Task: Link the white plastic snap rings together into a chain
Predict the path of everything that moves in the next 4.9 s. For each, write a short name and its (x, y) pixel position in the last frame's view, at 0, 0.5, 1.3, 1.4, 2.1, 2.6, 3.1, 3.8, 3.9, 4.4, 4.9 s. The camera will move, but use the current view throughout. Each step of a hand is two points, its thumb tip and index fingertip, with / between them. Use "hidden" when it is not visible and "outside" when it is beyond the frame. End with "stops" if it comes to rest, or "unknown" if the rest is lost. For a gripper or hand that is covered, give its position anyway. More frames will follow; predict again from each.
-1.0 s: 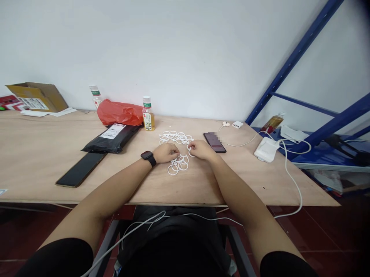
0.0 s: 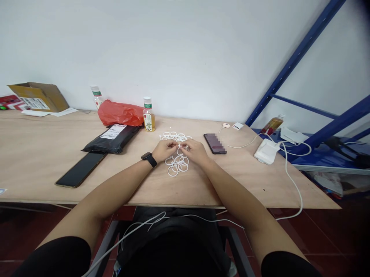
white plastic snap ring: hidden hidden (189, 147) (189, 148) (189, 147) (185, 149) (181, 149) (181, 149) (180, 147) hidden hidden
white plastic snap ring: hidden hidden hidden hidden hidden hidden hidden hidden hidden (200, 149) (185, 150)
left hand: (178, 146)/(179, 147) (176, 147)/(178, 148) (175, 151)/(178, 151) (175, 151)/(178, 151) (174, 153)/(179, 152) (181, 151)/(181, 147) (180, 146)/(179, 149) (182, 149)/(181, 150) (180, 146)/(179, 148) (176, 152)/(182, 149) (179, 147)/(181, 147)
right hand: (181, 147)/(179, 146) (179, 148)/(178, 149) (189, 144)/(188, 143) (189, 145)/(188, 143) (188, 149)/(186, 144) (185, 147)/(182, 145) (182, 147)/(179, 145) (187, 148)/(181, 147) (188, 146)/(181, 142) (200, 148)/(198, 147) (186, 147)/(184, 147)

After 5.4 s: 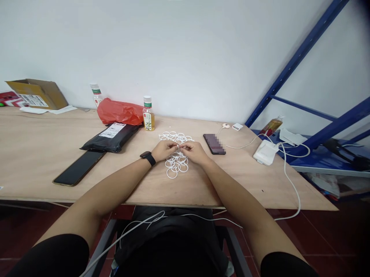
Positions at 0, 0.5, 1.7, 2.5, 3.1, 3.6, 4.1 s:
left hand: (178, 147)/(180, 147) (176, 147)/(179, 148) (177, 149)/(177, 151) (178, 142)/(179, 139) (175, 142)/(178, 140) (173, 144)/(178, 141) (171, 145)/(177, 146)
right hand: (181, 149)/(178, 148) (181, 149)/(177, 147) (195, 146)/(190, 144) (185, 144)/(180, 141) (179, 151)/(174, 149) (188, 143)/(186, 140) (188, 146)/(186, 142)

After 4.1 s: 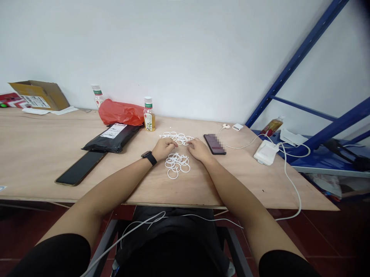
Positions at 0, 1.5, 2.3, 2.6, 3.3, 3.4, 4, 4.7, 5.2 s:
right hand: (189, 146)/(187, 143) (185, 147)/(183, 145) (181, 149)/(180, 147) (183, 147)/(181, 143) (192, 145)/(189, 141) (193, 145)/(189, 141) (194, 144)/(191, 143) (186, 144)/(185, 142) (187, 147)/(184, 148)

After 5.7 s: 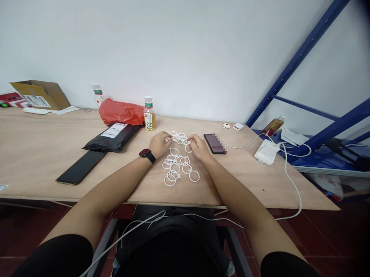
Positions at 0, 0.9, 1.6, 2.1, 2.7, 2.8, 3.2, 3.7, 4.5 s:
left hand: (171, 139)/(172, 138) (167, 139)/(168, 139) (177, 143)/(180, 139) (174, 141)/(178, 138) (172, 143)/(178, 142) (172, 144)/(178, 142) (172, 145)/(177, 145) (173, 144)/(178, 139) (174, 144)/(177, 144)
right hand: (193, 143)/(187, 141) (188, 144)/(185, 142) (183, 146)/(182, 145) (195, 144)/(191, 140) (193, 147)/(183, 141) (192, 147)/(183, 141) (191, 145)/(186, 141) (192, 141)/(188, 138) (192, 141)/(187, 139)

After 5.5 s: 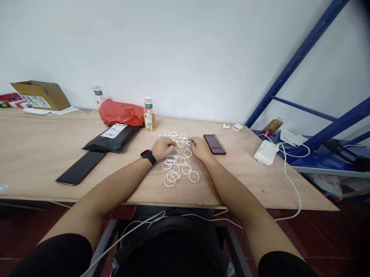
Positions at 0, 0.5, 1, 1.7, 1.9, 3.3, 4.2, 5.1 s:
left hand: (172, 146)/(177, 147) (172, 147)/(176, 149) (173, 148)/(177, 150) (171, 143)/(178, 143) (172, 141)/(179, 138) (172, 144)/(177, 141) (169, 143)/(175, 145) (176, 146)/(180, 139)

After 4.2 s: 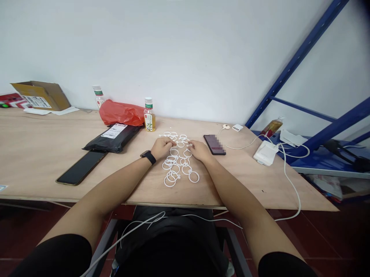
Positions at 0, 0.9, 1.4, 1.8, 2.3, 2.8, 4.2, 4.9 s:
left hand: (169, 143)/(175, 146) (176, 146)/(180, 139) (171, 141)/(173, 140) (168, 145)/(166, 142) (168, 141)/(168, 141) (168, 138)/(171, 137) (170, 145)/(174, 143) (171, 144)/(173, 143)
right hand: (189, 146)/(187, 142) (187, 146)/(183, 144) (188, 147)/(182, 147) (189, 147)/(185, 150) (187, 149)/(182, 150) (196, 145)/(190, 143) (197, 140)/(195, 140) (190, 147)/(186, 144)

